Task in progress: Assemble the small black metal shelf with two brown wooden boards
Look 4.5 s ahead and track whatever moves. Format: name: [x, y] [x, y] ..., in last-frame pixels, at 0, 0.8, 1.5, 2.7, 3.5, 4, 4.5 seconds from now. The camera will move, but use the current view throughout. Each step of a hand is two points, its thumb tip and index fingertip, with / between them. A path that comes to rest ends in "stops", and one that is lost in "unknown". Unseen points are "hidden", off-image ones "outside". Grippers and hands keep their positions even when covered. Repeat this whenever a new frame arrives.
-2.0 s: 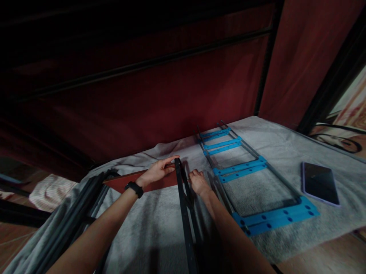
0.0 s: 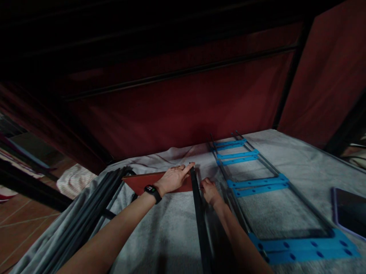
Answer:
black metal shelf with two brown wooden boards: [180, 209] [178, 211] [177, 210] [148, 225] [157, 209] [154, 216] [151, 217]
left hand: [187, 175]/[194, 164] [188, 175]/[194, 164] [188, 175]/[194, 163] [96, 197]/[105, 189] [135, 207]/[139, 200] unknown
right hand: [203, 189]/[200, 188] [202, 188]/[199, 188] [202, 186]/[199, 188] [200, 170]/[198, 165] [145, 184]/[152, 182] [146, 189]/[153, 186] [141, 190]/[146, 187]

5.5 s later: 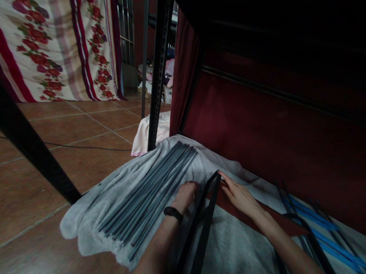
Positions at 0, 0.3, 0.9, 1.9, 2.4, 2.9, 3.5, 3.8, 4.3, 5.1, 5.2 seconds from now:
black metal shelf with two brown wooden boards: [232, 227] [231, 226] [233, 224] [234, 224] [234, 224] [234, 224] [235, 225] [236, 229] [237, 230] [236, 234] [235, 233]
left hand: [194, 192]/[199, 194] [199, 176]/[202, 174] [211, 173]/[210, 172] stops
right hand: [225, 188]/[219, 172] [224, 188]/[218, 173] [224, 187]/[219, 174] [224, 186]/[219, 175] [225, 186]/[219, 174] [225, 186]/[218, 174] [226, 186]/[219, 174] [226, 187]/[220, 174] [224, 186]/[214, 177] [226, 188]/[217, 180] [225, 187]/[217, 179]

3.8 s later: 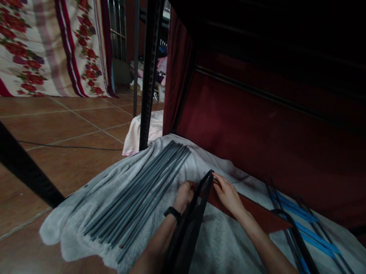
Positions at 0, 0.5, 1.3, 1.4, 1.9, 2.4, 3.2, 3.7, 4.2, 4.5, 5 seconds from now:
left hand: [193, 190]/[195, 189] [194, 193]/[198, 194] [196, 193]/[198, 192] [196, 193]/[198, 193] [194, 195]/[197, 195] [196, 196]/[199, 196] [196, 196]/[198, 199] [197, 195]/[197, 196] stops
right hand: [217, 186]/[211, 173] [215, 185]/[206, 176] [216, 186]/[209, 179] stops

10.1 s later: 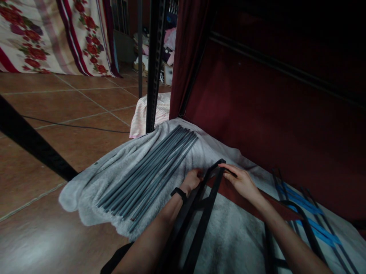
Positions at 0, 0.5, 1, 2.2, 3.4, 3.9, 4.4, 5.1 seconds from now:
black metal shelf with two brown wooden boards: [230, 215] [230, 215] [230, 216] [231, 219] outside outside outside [244, 261]
left hand: [201, 181]/[205, 177] [201, 181]/[208, 176] [204, 183]/[212, 179] [218, 167]/[219, 168] outside outside outside [228, 181]/[214, 179]
right hand: [226, 174]/[218, 166] [225, 174]/[217, 166] [224, 174]/[216, 166] [222, 173]/[220, 158] outside outside outside [311, 232]/[306, 231]

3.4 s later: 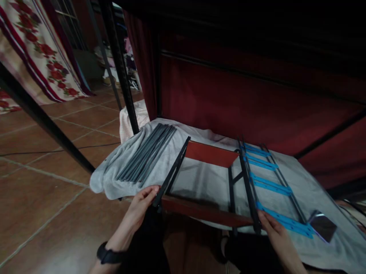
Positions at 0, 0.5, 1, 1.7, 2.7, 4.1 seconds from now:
black metal shelf with two brown wooden boards: [207, 183] [212, 184] [210, 184] [205, 182] [217, 181] [234, 164]
left hand: [160, 189]/[162, 189] [163, 195]/[157, 196] [160, 192]/[157, 193] [187, 144]/[183, 148] [199, 126]/[193, 129] [188, 149]/[183, 137]
right hand: [260, 215]/[256, 212] [262, 219]/[258, 222] [257, 216]/[254, 222] [243, 160]/[241, 161] [261, 144]/[261, 146] [320, 180]/[302, 177]

